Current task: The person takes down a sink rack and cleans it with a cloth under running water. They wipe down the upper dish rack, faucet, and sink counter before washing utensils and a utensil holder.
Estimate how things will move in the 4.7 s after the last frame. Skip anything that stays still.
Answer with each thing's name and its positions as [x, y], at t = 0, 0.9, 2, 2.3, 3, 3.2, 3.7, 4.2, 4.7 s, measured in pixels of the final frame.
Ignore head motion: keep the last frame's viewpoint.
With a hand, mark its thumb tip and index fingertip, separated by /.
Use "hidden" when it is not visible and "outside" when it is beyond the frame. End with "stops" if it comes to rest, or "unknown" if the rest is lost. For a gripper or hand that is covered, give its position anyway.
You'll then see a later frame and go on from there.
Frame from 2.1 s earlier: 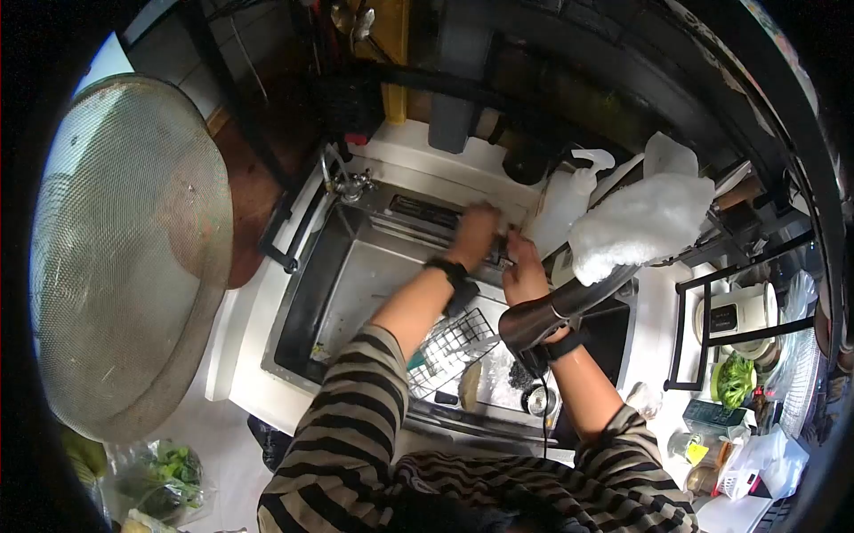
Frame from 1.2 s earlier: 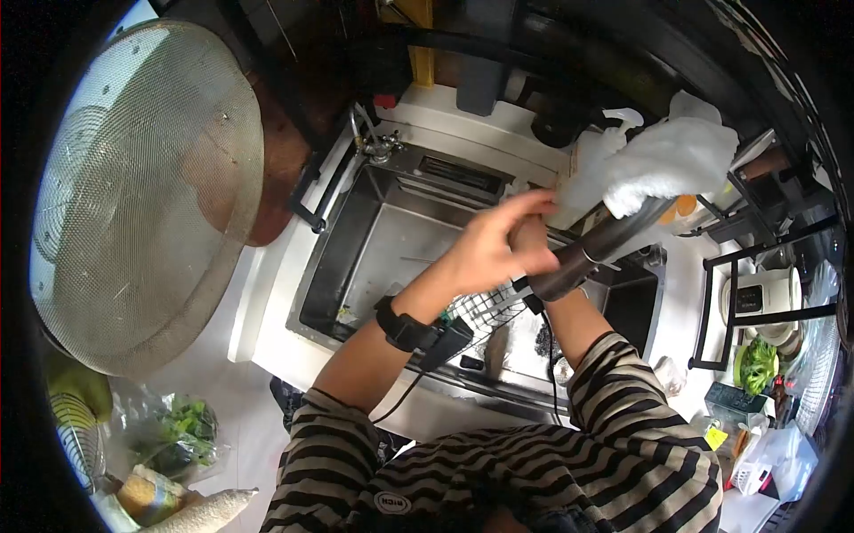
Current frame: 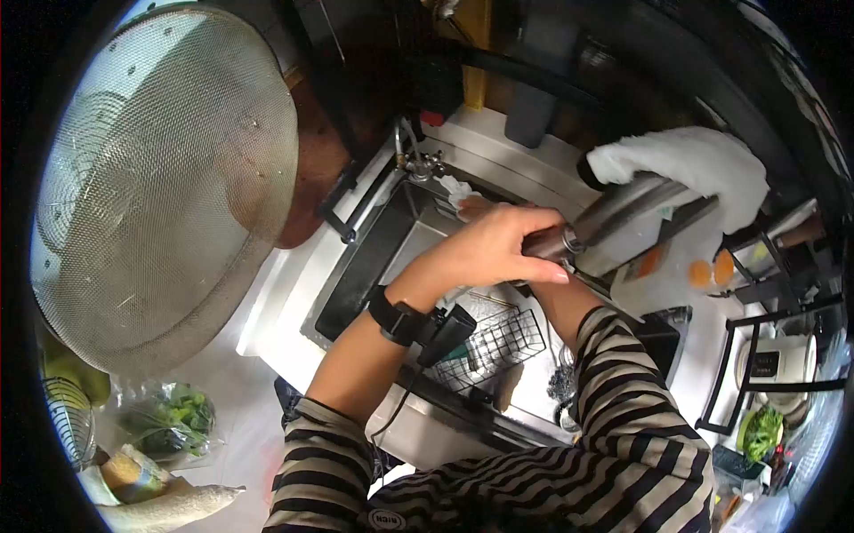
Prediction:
small white wiping cloth: [456, 192] [519, 204] hidden hidden [540, 294] [546, 371] [540, 422] [497, 412] [512, 338]
large gooseneck faucet spout: [587, 229] [588, 240] [585, 236] [585, 238] [588, 236] [586, 236] [622, 285] stops
left hand: [562, 282]/[550, 246] [561, 298]/[547, 247] [548, 289]/[538, 238] [547, 297]/[541, 239] [552, 310]/[548, 255] [564, 305]/[562, 254] [592, 356]/[585, 306] [490, 369]/[490, 346] [511, 321]/[522, 324]
right hand: [475, 222]/[466, 214] [517, 214]/[520, 194] [513, 231]/[509, 226] [544, 250]/[545, 246] [544, 307]/[542, 294] [569, 367]/[562, 351] [557, 422]/[548, 406] [528, 404]/[511, 390] [525, 321]/[538, 305]

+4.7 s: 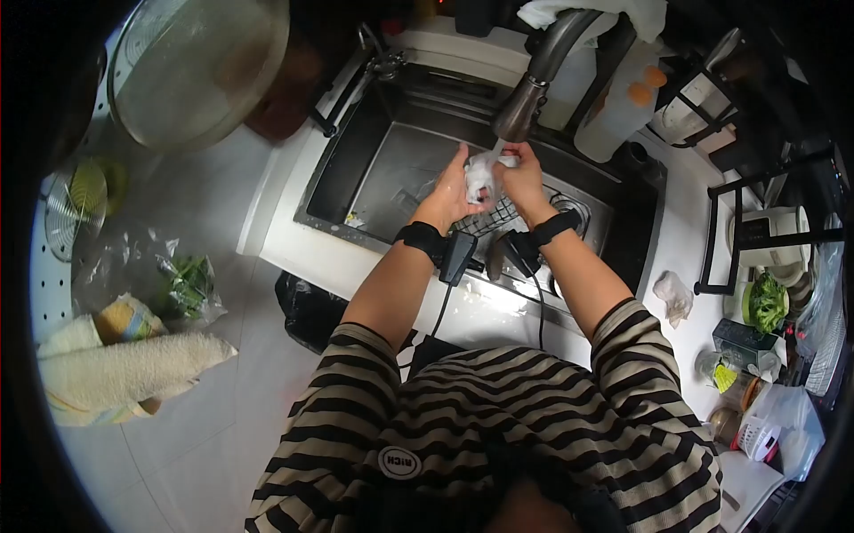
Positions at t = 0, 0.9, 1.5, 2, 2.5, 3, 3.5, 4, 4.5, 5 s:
small white wiping cloth: [482, 176] [483, 155] [470, 181] [460, 179] [409, 174] [443, 178] [457, 172] [400, 146] [429, 160] [401, 67]
large gooseneck faucet spout: [539, 75] [539, 75] [539, 75] [539, 75] [544, 75] [653, 151] stops
left hand: [476, 156]/[488, 162] [487, 158]/[489, 146] [474, 173]/[477, 182] [446, 168]/[461, 170] [402, 161]/[414, 153] [436, 166]/[440, 156] [438, 165]/[443, 163] [406, 150]/[407, 152] [385, 152]/[380, 142] [367, 177]/[366, 175]
right hand: [491, 160]/[501, 146] [488, 160]/[488, 150] [499, 197]/[496, 193] [460, 187]/[463, 181] [434, 115]/[465, 84] [482, 171]/[515, 158] [495, 137]/[489, 142] [460, 139]/[466, 144] [432, 145]/[439, 129] [404, 77]/[412, 68]

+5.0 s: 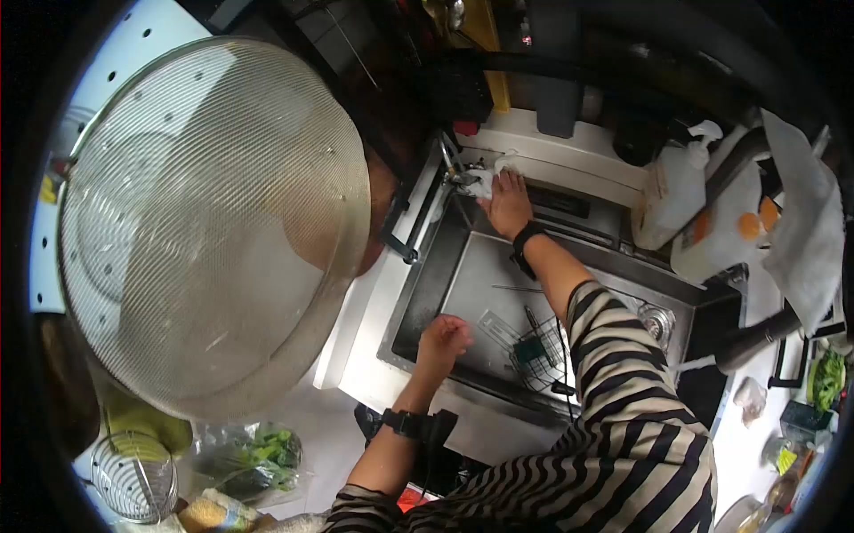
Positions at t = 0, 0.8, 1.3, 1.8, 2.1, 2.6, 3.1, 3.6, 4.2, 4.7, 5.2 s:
small white wiping cloth: [483, 179] [458, 187] [445, 198] [458, 208] [490, 161] [498, 168] [506, 177] [440, 125] [441, 147] [450, 145] [468, 179]
left hand: [465, 329]/[463, 325] [460, 322]/[458, 317] [432, 267]/[423, 242] [441, 259]/[439, 229] [445, 243]/[443, 213] [442, 251]/[443, 213] [443, 251]/[442, 213] [443, 187]/[447, 178] [449, 170]/[454, 178] stops
right hand: [489, 192]/[495, 179] [438, 206]/[441, 195] [440, 216]/[440, 212] [474, 211]/[472, 203] [491, 152]/[489, 151] [466, 153]/[471, 159] [502, 189]/[499, 179] [463, 136]/[455, 130] [450, 137]/[448, 136] [451, 157]/[453, 151] [466, 195]/[470, 191]

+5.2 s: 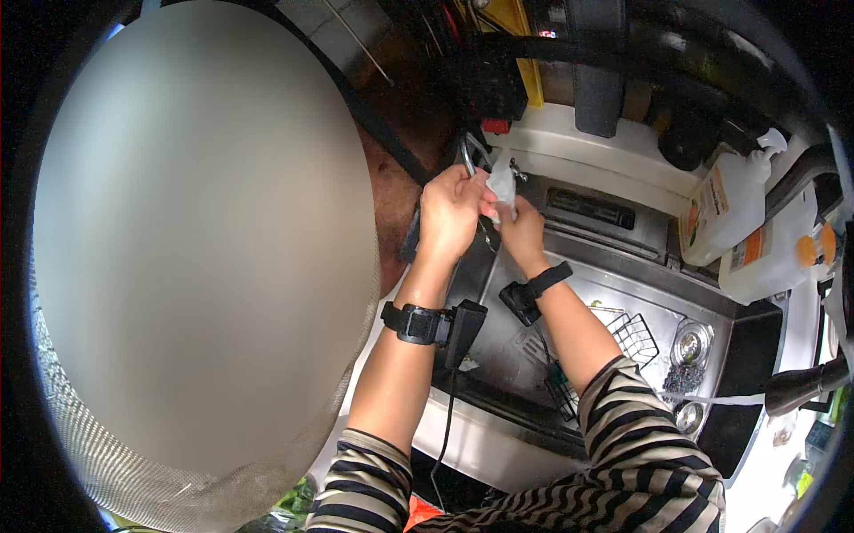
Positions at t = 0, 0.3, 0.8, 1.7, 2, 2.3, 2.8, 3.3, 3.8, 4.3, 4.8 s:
small white wiping cloth: [502, 183] [497, 171] [498, 174] [523, 191] [498, 211] [512, 214] [482, 78] [507, 115] [484, 97] [498, 124] [467, 235]
left hand: [484, 173]/[488, 183] [486, 171]/[490, 184] [479, 173]/[483, 186] [482, 176]/[484, 178] [479, 178]/[481, 182] [485, 176]/[484, 177] [498, 188]/[488, 180] [499, 211]/[494, 200] [507, 227]/[502, 219] [498, 242]/[495, 234] [468, 237]/[472, 233]
right hand: [500, 202]/[504, 196] [489, 183]/[501, 193] [513, 180]/[522, 181] [527, 196]/[519, 183] [498, 216]/[487, 202] [514, 213]/[509, 201] [500, 91]/[483, 63] [510, 136]/[499, 125] [493, 119]/[481, 105] [507, 145]/[498, 135] [476, 246]/[466, 226]

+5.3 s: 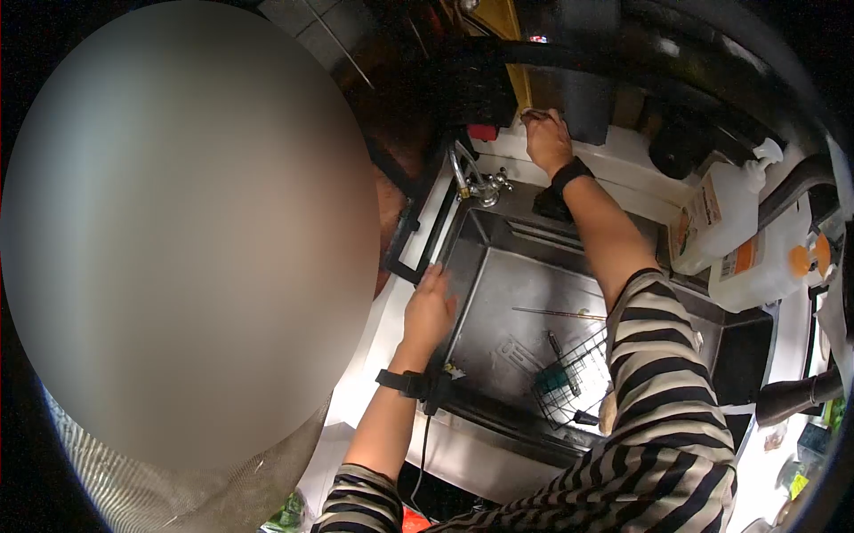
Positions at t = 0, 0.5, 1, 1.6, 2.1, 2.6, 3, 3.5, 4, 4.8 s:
small white wiping cloth: [532, 116] [501, 163] [465, 202] [463, 208] [464, 202] [514, 150] [501, 178] [484, 217] [442, 192] hidden
right hand: [533, 131]/[524, 121] [511, 171]/[501, 166] [464, 224]/[462, 202] [464, 251]/[464, 220] [455, 216]/[466, 201] [494, 177]/[494, 157] [476, 159]/[480, 153] [499, 211]/[504, 204] [443, 220]/[441, 202] [445, 198]/[449, 184]

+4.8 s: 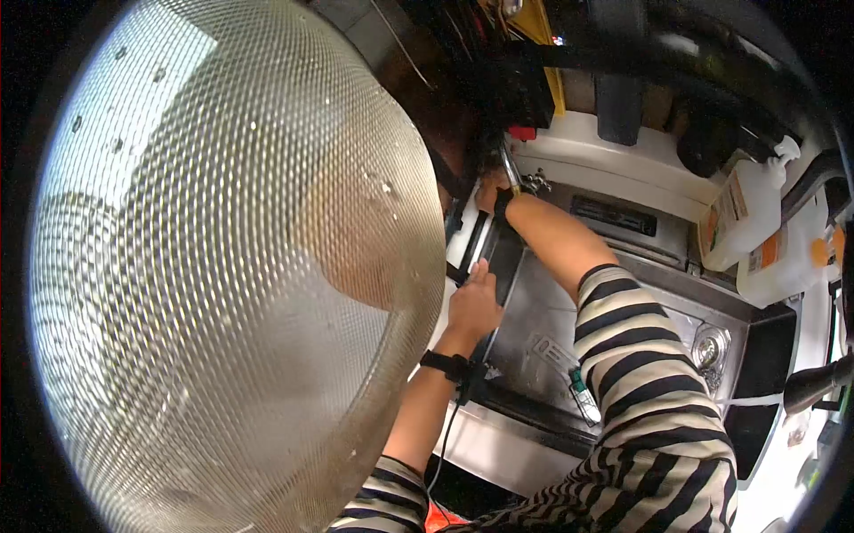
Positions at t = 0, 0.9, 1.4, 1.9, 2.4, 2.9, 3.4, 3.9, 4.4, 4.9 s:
small white wiping cloth: hidden hidden [459, 241] [461, 237] [458, 237] [455, 237] [456, 320] [496, 213] [475, 290] [483, 246]
left hand: [492, 304]/[487, 278] [489, 303]/[485, 277] [386, 302]/[378, 310] [398, 301]/[390, 297] [420, 304]/[416, 298] [450, 272]/[452, 251] [447, 327]/[454, 315] [463, 348]/[444, 315] [450, 356]/[445, 319] [448, 355]/[447, 320]
right hand: [483, 197]/[487, 184] [479, 186]/[479, 179] [470, 265]/[468, 262] [475, 246]/[471, 239] [499, 265]/[483, 250] [535, 304]/[522, 305] [487, 329]/[481, 317] [495, 219]/[503, 202] [471, 312]/[464, 297] [470, 263]/[461, 249]

